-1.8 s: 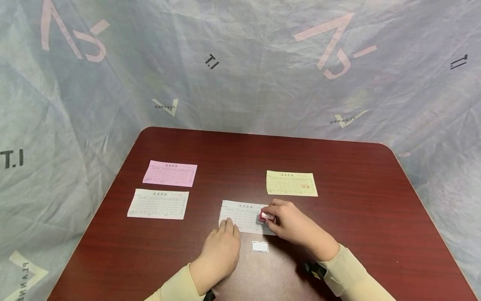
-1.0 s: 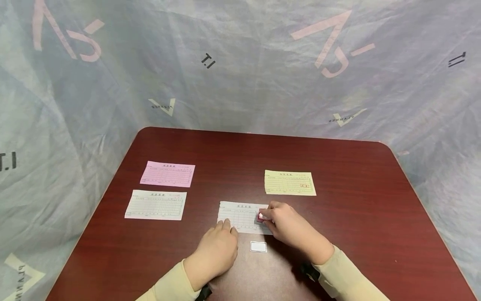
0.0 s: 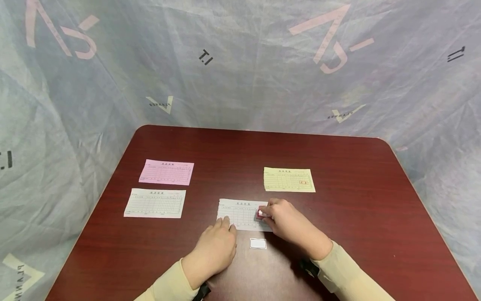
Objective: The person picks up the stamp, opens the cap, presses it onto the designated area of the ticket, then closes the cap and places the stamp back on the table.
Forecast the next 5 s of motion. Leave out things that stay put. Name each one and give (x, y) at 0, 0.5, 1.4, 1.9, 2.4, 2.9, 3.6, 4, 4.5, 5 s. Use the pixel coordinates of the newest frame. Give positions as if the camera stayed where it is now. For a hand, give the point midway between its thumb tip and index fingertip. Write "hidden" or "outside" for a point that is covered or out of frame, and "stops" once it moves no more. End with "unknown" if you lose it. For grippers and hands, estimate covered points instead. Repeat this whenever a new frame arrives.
red self-inking stamp: (259, 214) (259, 214) (260, 215) (268, 209) (297, 195) (300, 200) (299, 234) (304, 242) (307, 242) (312, 235)
white paper ticket: (245, 215) (245, 215) (245, 216) (248, 215) (262, 217) (276, 219) (285, 215) (291, 210) stops
left hand: (234, 237) (234, 237) (234, 237) (237, 236) (248, 237) (255, 237) (267, 235) (274, 232) (278, 232) (279, 226)
right hand: (263, 218) (264, 218) (262, 218) (270, 210) (302, 195) (304, 202) (300, 234) (305, 242) (309, 241) (312, 236)

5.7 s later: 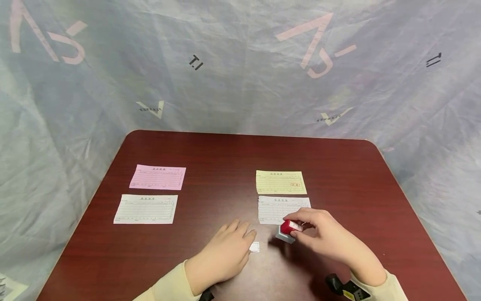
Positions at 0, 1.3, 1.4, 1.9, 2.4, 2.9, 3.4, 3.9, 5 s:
red self-inking stamp: (287, 231) (274, 230) (273, 230) (275, 231) (278, 231) stops
white paper ticket: (147, 209) (147, 209) (147, 209) (147, 209) (147, 209) (146, 210) (146, 209) (156, 210) (170, 211)
left hand: (253, 242) (223, 232) (220, 228) (197, 216) (177, 212) (154, 213) (153, 216) (162, 218) (175, 221)
right hand: (289, 230) (275, 230) (275, 230) (277, 231) (279, 230) (281, 230) stops

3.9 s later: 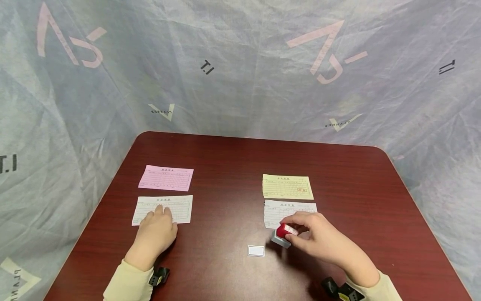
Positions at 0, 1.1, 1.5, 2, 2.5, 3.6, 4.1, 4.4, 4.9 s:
red self-inking stamp: (283, 234) (286, 233) (285, 233) (285, 233) (284, 232) (268, 229) (254, 222) (251, 219) (250, 219)
white paper ticket: (163, 210) (177, 211) (184, 212) (193, 213) (200, 211) (223, 213) (230, 216) stops
left hand: (169, 218) (181, 222) (187, 223) (190, 226) (195, 226) (214, 232) (221, 236) stops
right hand: (285, 234) (288, 233) (287, 233) (286, 233) (285, 232) (269, 227) (254, 222) (250, 220) (248, 220)

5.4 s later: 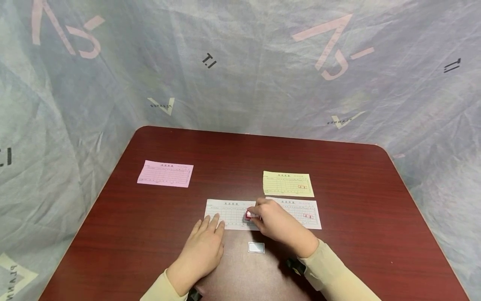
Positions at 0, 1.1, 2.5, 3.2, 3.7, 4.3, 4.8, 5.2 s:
red self-inking stamp: (249, 217) (249, 215) (251, 216) (277, 213) (280, 222) (280, 225) stops
white paper ticket: (232, 215) (232, 214) (233, 214) (234, 210) (237, 201) (238, 194) (237, 188) (238, 185)
left hand: (223, 234) (222, 235) (221, 236) (222, 232) (225, 223) (226, 215) (225, 208) (226, 204)
right hand: (250, 220) (251, 220) (254, 217) (279, 213) (281, 223) (282, 225) stops

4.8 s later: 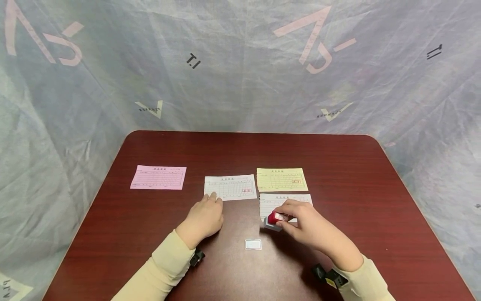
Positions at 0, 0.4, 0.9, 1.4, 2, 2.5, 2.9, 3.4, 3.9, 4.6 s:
left hand: (220, 208) (221, 203) (220, 199) (220, 198) (225, 202) (230, 220) (232, 230) (224, 220) (201, 203) (167, 188)

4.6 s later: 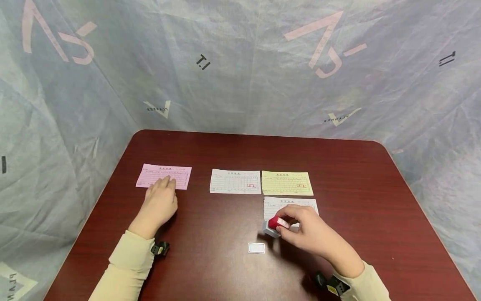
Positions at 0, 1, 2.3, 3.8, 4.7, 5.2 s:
pink paper ticket: (164, 177) (164, 177) (167, 194) (189, 212) (209, 216) (213, 215)
left hand: (173, 187) (150, 189) (155, 208) (179, 227) (200, 233) (202, 232)

